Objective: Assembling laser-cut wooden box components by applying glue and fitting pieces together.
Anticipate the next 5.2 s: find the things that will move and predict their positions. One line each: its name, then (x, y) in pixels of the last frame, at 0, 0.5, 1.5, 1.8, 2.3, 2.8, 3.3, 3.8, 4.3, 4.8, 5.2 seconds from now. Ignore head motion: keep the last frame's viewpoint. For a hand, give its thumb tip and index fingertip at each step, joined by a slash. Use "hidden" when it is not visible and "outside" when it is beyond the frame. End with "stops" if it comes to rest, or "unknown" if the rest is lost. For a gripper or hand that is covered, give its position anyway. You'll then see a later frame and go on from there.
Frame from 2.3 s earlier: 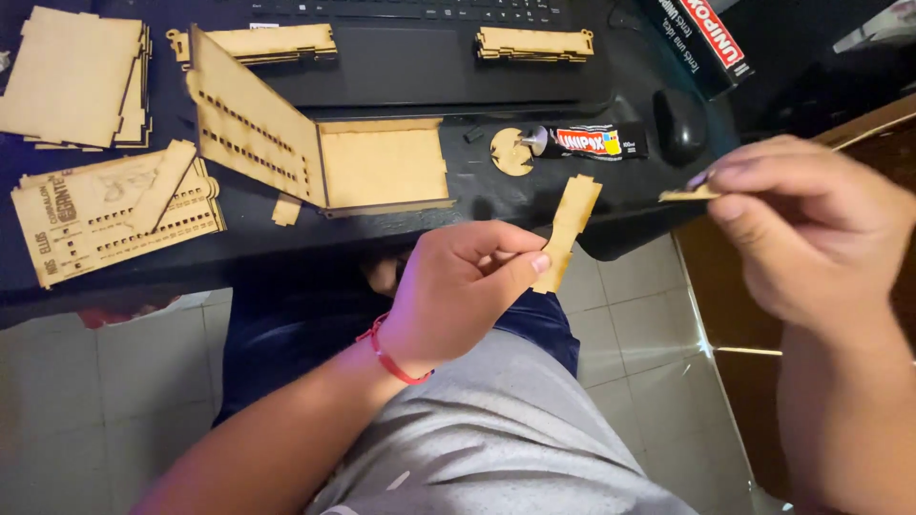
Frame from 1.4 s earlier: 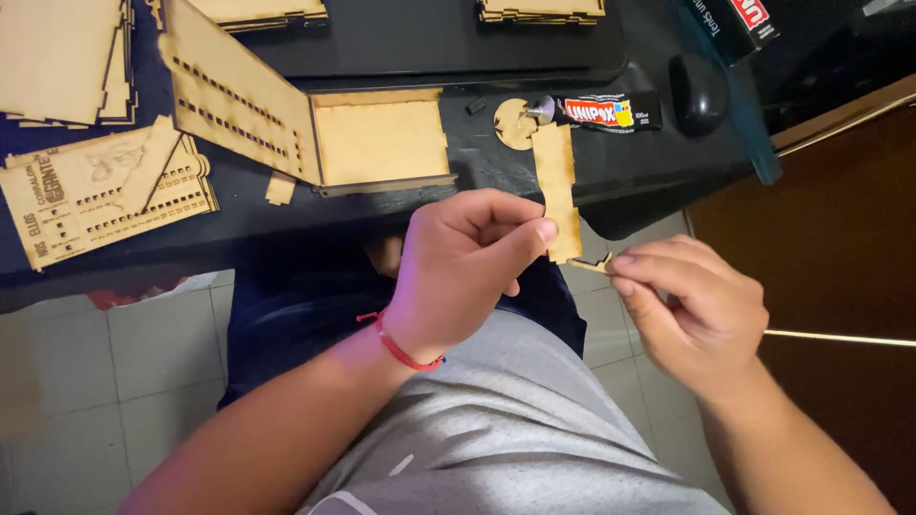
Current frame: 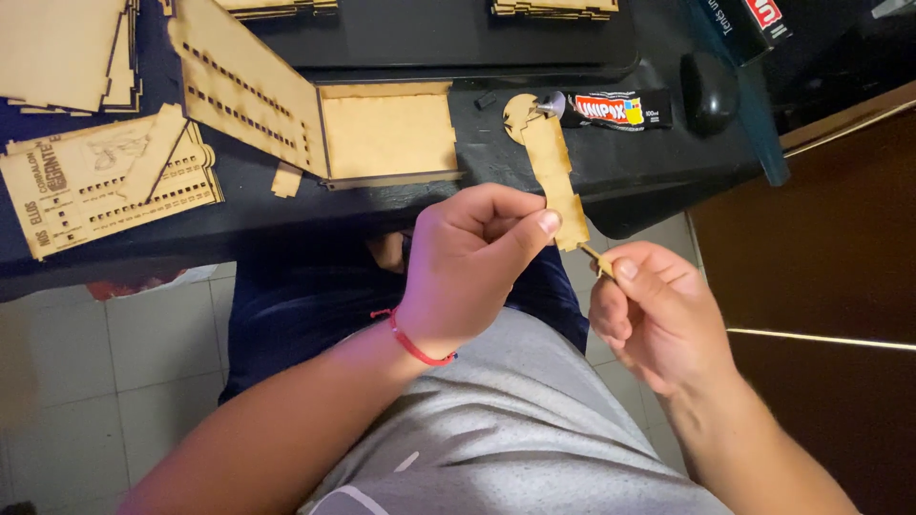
notched wooden side panel: (555, 182) (568, 198) (585, 218) (589, 223) (603, 241) stops
thin wooden glue applicator stick: (598, 259) (762, 204) (625, 259) (635, 237) (679, 169) (664, 183) (667, 179) (662, 163) (646, 178) (651, 188) (649, 188)
left hand: (547, 219)/(546, 235) (554, 231)/(544, 254) (567, 251)/(564, 265) (570, 257)/(569, 270) (573, 271)/(577, 284) (575, 275)/(582, 288) (575, 273)/(576, 291) (572, 273)/(570, 292) (572, 273)/(573, 292) (576, 277)/(581, 291) (569, 277)/(584, 290)
right hand: (620, 262)/(604, 264) (790, 230)/(805, 198) (655, 257)/(650, 268) (665, 234)/(662, 249) (707, 159)/(713, 147) (694, 167)/(694, 171) (698, 162)/(696, 164) (689, 152)/(688, 145) (673, 165)/(666, 165) (678, 159)/(661, 176) (652, 155)/(668, 183)

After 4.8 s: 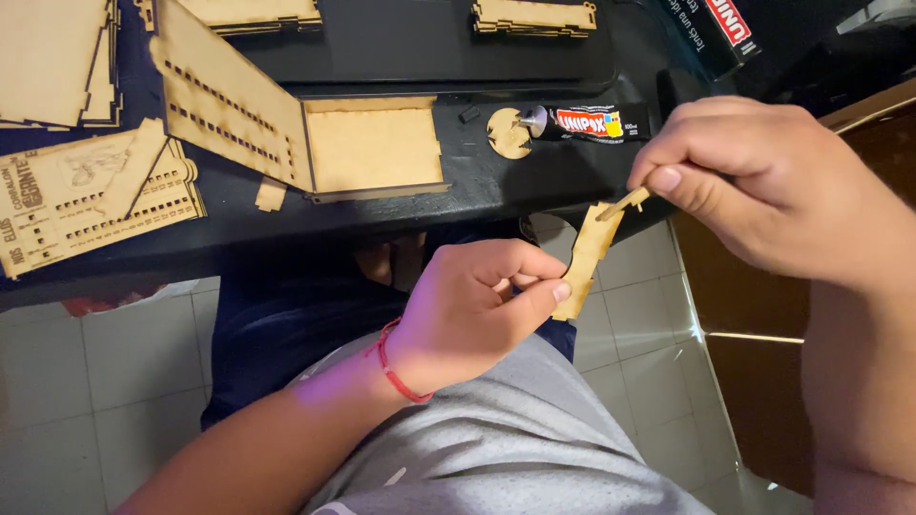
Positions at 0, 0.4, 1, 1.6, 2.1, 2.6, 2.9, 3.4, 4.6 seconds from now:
thin wooden glue applicator stick: (628, 200) (627, 200) (625, 223) (618, 231) (613, 219) (625, 178) (646, 175) (623, 215) (625, 183)
left hand: (559, 287)/(563, 301) (551, 287)/(567, 300) (544, 285)/(554, 295) (533, 275)/(534, 293) (533, 273)/(523, 299) (528, 283)/(534, 298) (537, 289)/(545, 304) (545, 296)/(555, 311) (529, 286)/(538, 297)
right hand: (653, 173)/(638, 188) (629, 169)/(644, 196) (624, 191)/(682, 205) (617, 193)/(661, 222) (607, 189)/(657, 214) (633, 163)/(657, 178) (663, 159)/(634, 159) (625, 192)/(614, 214) (607, 157)/(630, 191)

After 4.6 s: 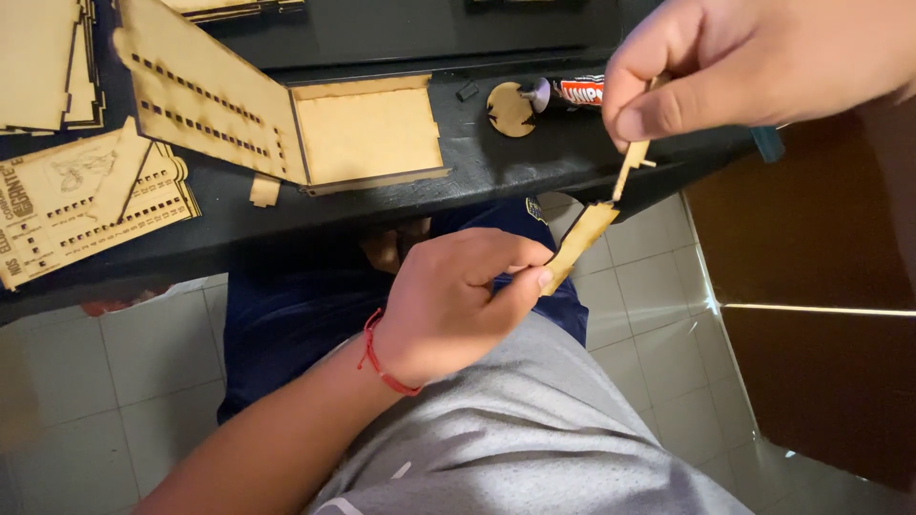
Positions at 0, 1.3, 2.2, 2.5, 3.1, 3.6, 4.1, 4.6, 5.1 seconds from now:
notched wooden side panel: (577, 245) (574, 238) (567, 234) (566, 234) (554, 232) (418, 149) (515, 80) (480, 149) (477, 156)
thin wooden glue applicator stick: (634, 156) (640, 154) (636, 178) (628, 183) (709, 40) (581, 129) (548, 129) hidden hidden
left hand: (533, 273)/(543, 283) (536, 268)/(543, 287) (534, 266)/(533, 283) (536, 266)/(532, 281) (522, 261)/(527, 271) (413, 179)/(406, 161) (419, 72)/(468, 60) (446, 87)/(459, 108) (465, 79)/(466, 100)
right hand: (614, 129)/(640, 165) (654, 131)/(635, 133) (655, 173)/(651, 164) (652, 185)/(643, 179) (761, 47)/(735, 19) (602, 134)/(605, 131) (578, 142)/(563, 134) (504, 125)/(529, 147) (479, 128)/(516, 146)

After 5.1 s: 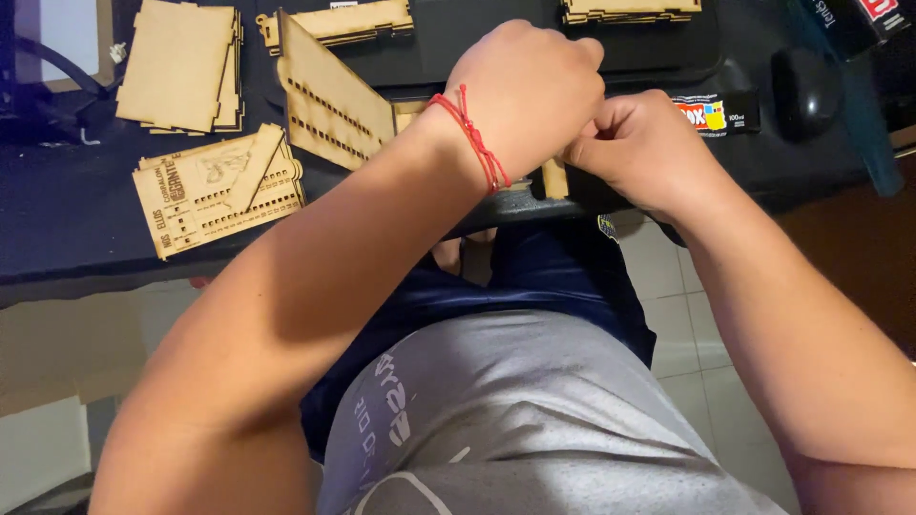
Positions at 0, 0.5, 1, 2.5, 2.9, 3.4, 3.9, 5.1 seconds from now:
notched wooden side panel: (554, 175) (543, 141) (527, 143) (516, 147) (516, 149) (516, 143) (522, 144) (518, 138)
wooden box with engraved hinged lid: (361, 122) (414, 129) (416, 135) (414, 138) (417, 139) (417, 135) (416, 128) (452, 153)
left hand: (549, 101)/(548, 121) (484, 200)/(474, 198) (454, 199)/(462, 213) (456, 199)/(464, 210) (460, 186)/(465, 211) (451, 188)/(462, 216) (488, 204)/(487, 175) (502, 211)/(509, 172)
right hand: (559, 149)/(595, 168) (550, 142)/(564, 165) (533, 144)/(540, 163) (518, 143)/(531, 169) (516, 141)/(543, 175) (528, 146)/(536, 189) (542, 167)/(509, 157) (544, 142)/(544, 88)

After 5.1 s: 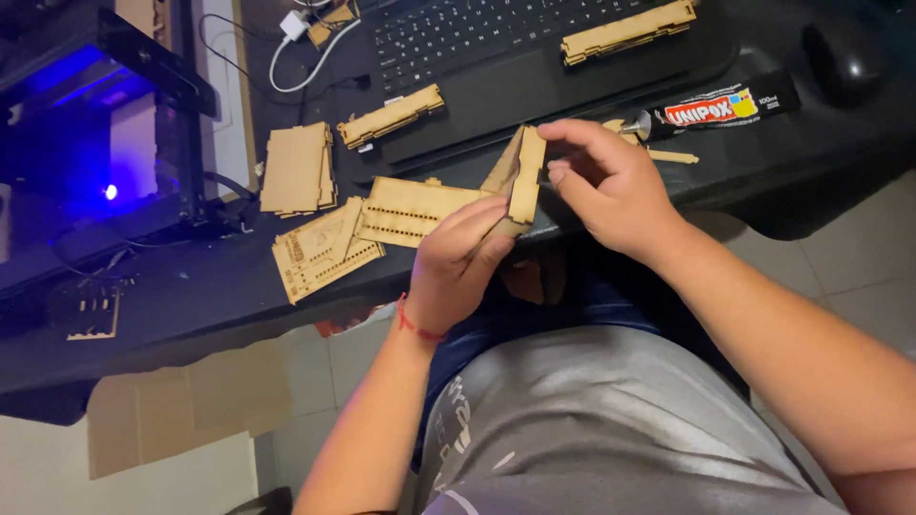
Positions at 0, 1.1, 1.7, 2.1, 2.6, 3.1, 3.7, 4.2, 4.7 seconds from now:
notched wooden side panel: (527, 175) (492, 202) (592, 171) (671, 255) hidden hidden hidden hidden hidden
wooden box with engraved hinged lid: (479, 196) (467, 204) (506, 228) (535, 285) (577, 295) (559, 277) (566, 275) (565, 280) (594, 326)
left hand: (519, 234)/(520, 202) (483, 261)/(489, 241) (507, 314)/(499, 299) (552, 361)/(453, 224) (541, 410)/(483, 224) (555, 376)/(517, 266) (508, 318)/(468, 211) (491, 308)/(460, 208) (505, 435)/(445, 228)
right hand: (556, 172)/(545, 131) (492, 255)/(487, 200) (591, 242)/(604, 169) (711, 353)/(679, 253) (698, 377)/(695, 279) (673, 348)/(701, 189) (642, 287)/(655, 166) (634, 318)/(703, 164) (658, 429)/(722, 271)

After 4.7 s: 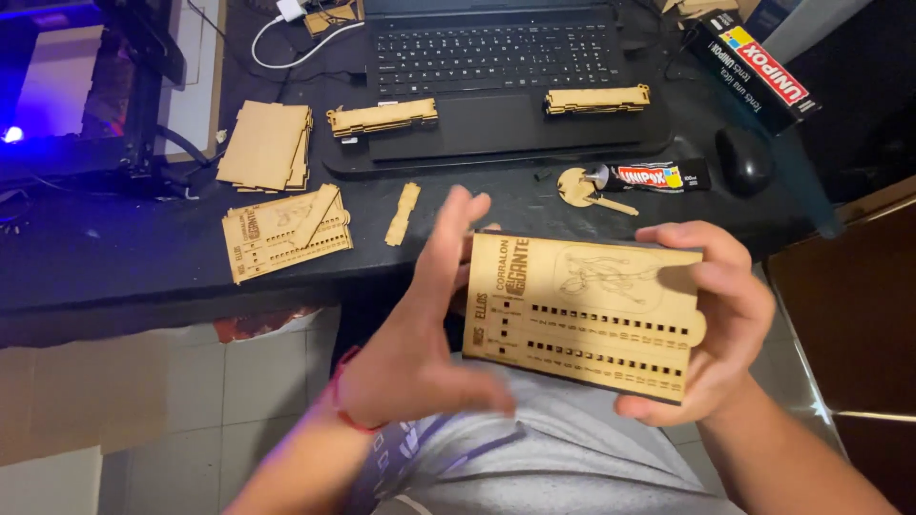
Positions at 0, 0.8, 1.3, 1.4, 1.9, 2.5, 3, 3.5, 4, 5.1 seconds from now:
wooden box with engraved hinged lid: (582, 315) (576, 287) (578, 268) (533, 249) (519, 231) (518, 241) (522, 225) (513, 265) (533, 297) (556, 289)
left hand: (514, 396)/(465, 209) (535, 390)/(492, 216) (537, 375)/(466, 165) (533, 347)/(426, 140) (544, 262)/(453, 136) (510, 220)/(477, 163) (497, 196)/(476, 164) (468, 278)/(462, 136) (476, 314)/(574, 230) (545, 347)/(584, 238)
right hand: (626, 408)/(696, 271) (638, 372)/(647, 266) (644, 362)/(652, 252) (599, 356)/(605, 236) (550, 333)/(533, 234) (543, 318)/(527, 239) (563, 312)/(512, 265) (638, 284)/(513, 294) (629, 269)/(522, 323) (577, 396)/(648, 208)

